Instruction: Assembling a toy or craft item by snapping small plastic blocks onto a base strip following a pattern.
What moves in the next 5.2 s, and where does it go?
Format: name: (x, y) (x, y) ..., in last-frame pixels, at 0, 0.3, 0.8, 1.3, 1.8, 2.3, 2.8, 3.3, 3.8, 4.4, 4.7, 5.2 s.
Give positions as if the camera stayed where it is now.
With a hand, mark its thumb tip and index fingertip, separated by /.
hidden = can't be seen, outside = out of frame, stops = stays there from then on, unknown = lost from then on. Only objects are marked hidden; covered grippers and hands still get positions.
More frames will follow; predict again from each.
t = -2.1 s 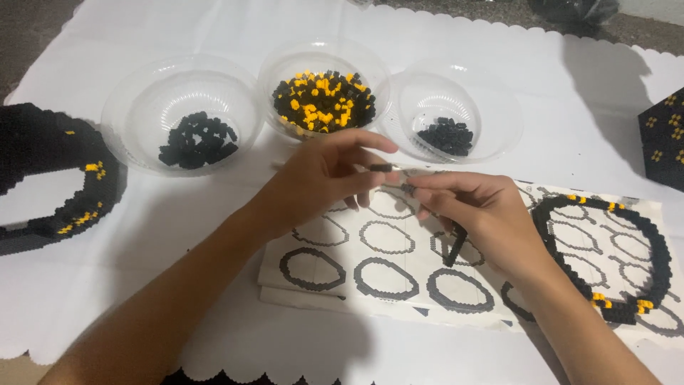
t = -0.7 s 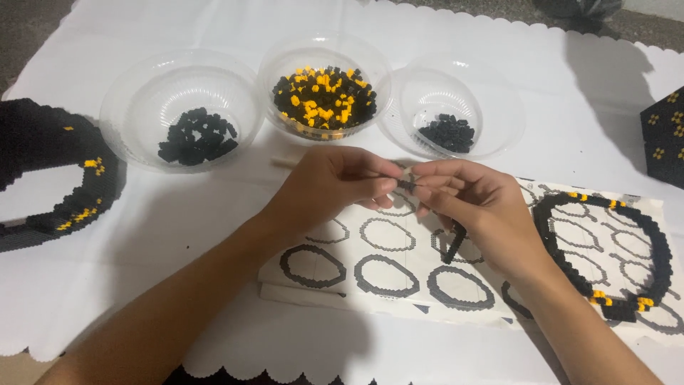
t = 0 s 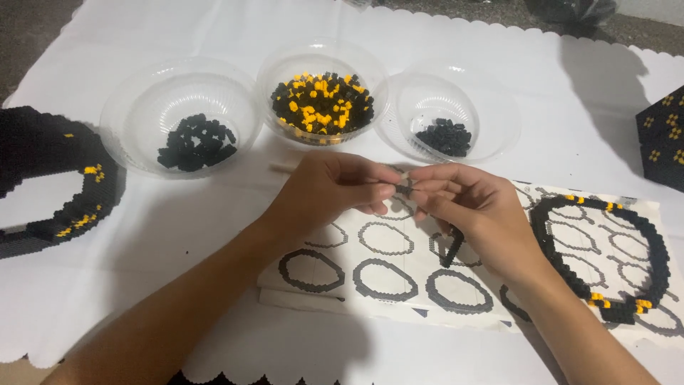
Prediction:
angled black block strip: (456, 235) (458, 240) (462, 246) (454, 248) (454, 251) (453, 246) (457, 243) (454, 239) (454, 239) (457, 240) (458, 240) (438, 199)
short black block: (402, 189) (401, 190) (403, 191) (401, 192) hidden hidden hidden (389, 188) (387, 187) (387, 191) hidden hidden
left hand: (391, 191)/(402, 180) (390, 189)/(400, 181) (390, 191)/(400, 184) (387, 192)/(400, 185) (392, 198)/(390, 195) (393, 196)/(398, 179) (396, 200)/(399, 175) (399, 207)/(403, 172) (399, 202)/(400, 174) (398, 205)/(399, 178) (393, 194)/(398, 176) (383, 180)/(381, 167)
right hand: (421, 200)/(408, 179) (419, 203)/(407, 179) (419, 203)/(408, 181) (414, 204)/(406, 182) (412, 208)/(405, 185) (413, 205)/(406, 182) (415, 205)/(409, 179) (415, 202)/(410, 178) (416, 204)/(410, 178) (415, 203)/(409, 178) (412, 204)/(407, 177) (436, 176)/(411, 176)

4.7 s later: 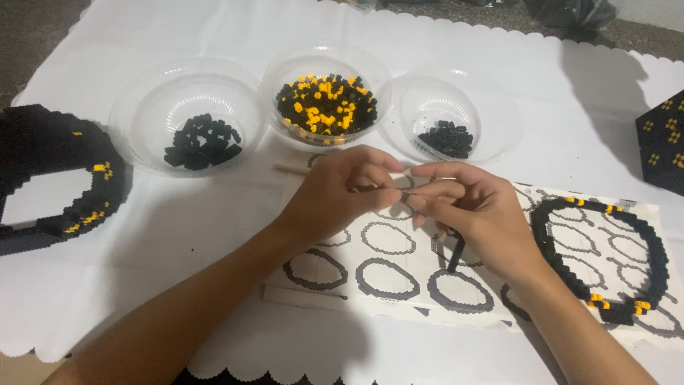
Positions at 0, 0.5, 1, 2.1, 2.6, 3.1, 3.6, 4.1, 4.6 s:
angled black block strip: (460, 240) (440, 199) (439, 194) (442, 184) (442, 185) (439, 197) (445, 198) stops
left hand: (396, 194)/(401, 177) (386, 180)/(384, 167) (394, 190)/(390, 167) (378, 167)/(379, 152) (377, 167)/(378, 155) (382, 172)/(382, 166) (361, 158)/(365, 125) (319, 154)/(343, 126) (327, 145)/(336, 118)
right hand: (414, 204)/(410, 178) (438, 176)/(414, 177) (436, 183)/(420, 171) (447, 179)/(436, 169) (446, 178)/(433, 168) (427, 191)/(417, 177) stops

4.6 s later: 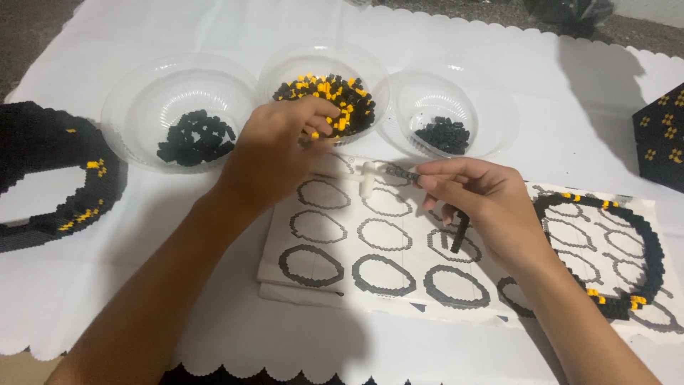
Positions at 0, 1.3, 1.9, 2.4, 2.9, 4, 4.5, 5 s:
angled black block strip: (444, 194) (443, 202) (443, 212) (442, 206) (439, 208) (452, 221) (453, 224) (455, 218)
left hand: (323, 141)/(332, 113) (345, 165)/(357, 139) (361, 143)/(366, 138) (368, 156)/(376, 142) (369, 176)/(379, 159) (373, 144)/(377, 153) (377, 165)/(391, 151) (405, 193)/(402, 177)
right hand: (424, 183)/(415, 172) (426, 185)/(407, 172) (426, 185)/(406, 178) (429, 184)/(401, 177) (429, 191)/(403, 185) (418, 191)/(422, 216) (420, 194)/(403, 198) (435, 189)/(411, 184)

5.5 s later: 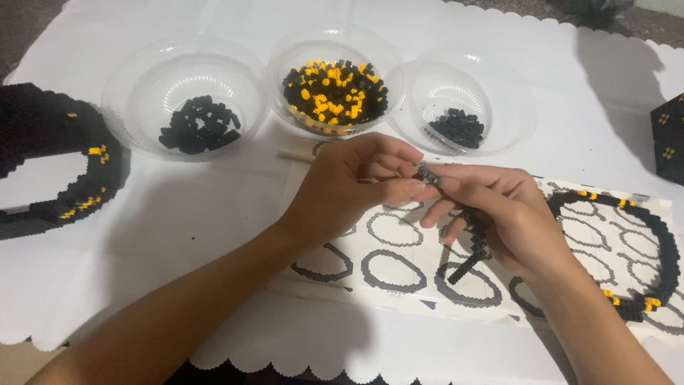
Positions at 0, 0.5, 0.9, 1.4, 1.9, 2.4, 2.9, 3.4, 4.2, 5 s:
left hand: (423, 191)/(419, 166) (417, 189)/(418, 166) (420, 191)/(426, 167) (418, 188)/(427, 167) (415, 187)/(429, 165) (414, 186)/(424, 166) (417, 187)/(426, 166) (412, 189)/(420, 160) (416, 186)/(417, 169) (400, 158)/(391, 147)
right hand: (445, 187)/(422, 176) (442, 190)/(420, 175) (442, 189)/(418, 182) (443, 186)/(417, 186) (441, 186)/(417, 182) (440, 189)/(417, 180) (440, 187)/(418, 171) (438, 190)/(419, 164) (436, 190)/(414, 160) (448, 180)/(425, 162)

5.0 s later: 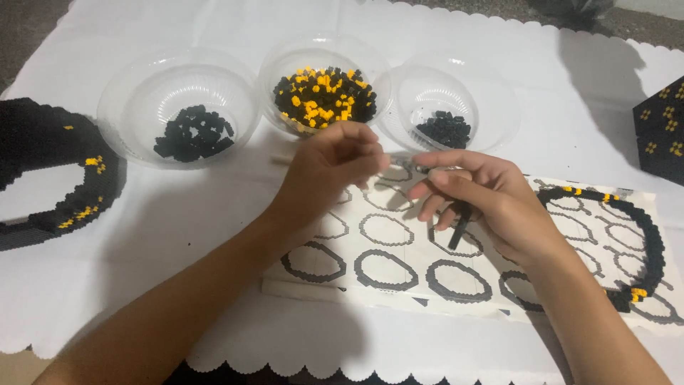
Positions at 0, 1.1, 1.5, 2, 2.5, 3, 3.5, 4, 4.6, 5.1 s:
angled black block strip: (457, 203) (447, 160) (447, 160) (444, 154) (442, 154) (444, 155) (445, 151) (462, 128) stops
left hand: (386, 160)/(377, 149) (377, 147)/(373, 144) (377, 148)/(368, 131) (367, 136)/(372, 127) (375, 142)/(371, 128) (377, 150)/(363, 136) (369, 135)/(366, 125) (333, 107)/(340, 101) (223, 66)/(223, 62) (188, 113)/(230, 108)
right hand: (433, 179)/(411, 163) (463, 139)/(425, 171) (465, 137)/(422, 171) (455, 157)/(436, 169) (453, 158)/(433, 168) (455, 160)/(441, 162) (462, 155)/(448, 158) (481, 135)/(469, 147) (477, 136)/(465, 149) (477, 137)/(467, 152)

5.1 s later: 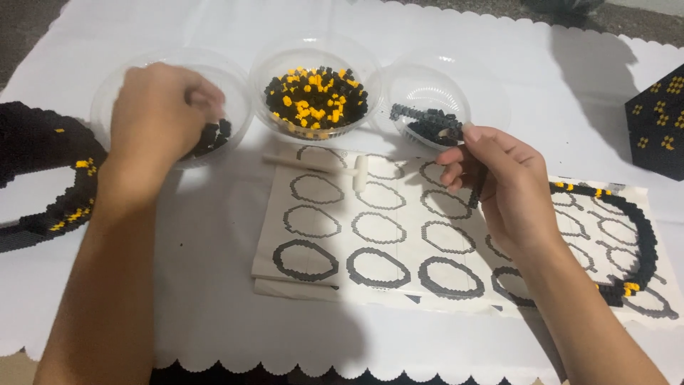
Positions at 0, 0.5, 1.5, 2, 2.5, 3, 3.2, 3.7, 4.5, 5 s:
angled black block strip: (451, 124) (442, 135) (439, 146) (466, 161) (477, 152) (476, 150) (475, 148) (478, 147) (475, 149) (470, 153)
small black block: hidden (316, 102) hidden hidden (358, 107) (358, 138) (359, 141) (360, 137) (360, 140) (379, 151)
left hand: (180, 114)/(222, 109) (329, 113)/(341, 99) (373, 153)/(379, 163) (385, 167)/(391, 161) (349, 120)/(358, 98) (357, 132)/(365, 116) (357, 133)/(363, 120) (355, 133)/(360, 120) (356, 131)/(361, 125) (370, 150)/(378, 138)
right hand: (466, 133)/(456, 148) (456, 141)/(444, 155) (392, 191)/(380, 169) (418, 166)/(403, 160) (430, 156)/(420, 147) (430, 157)/(417, 164) (439, 152)/(413, 152) (438, 155)/(422, 167) (429, 160)/(415, 149) (424, 167)/(418, 153)

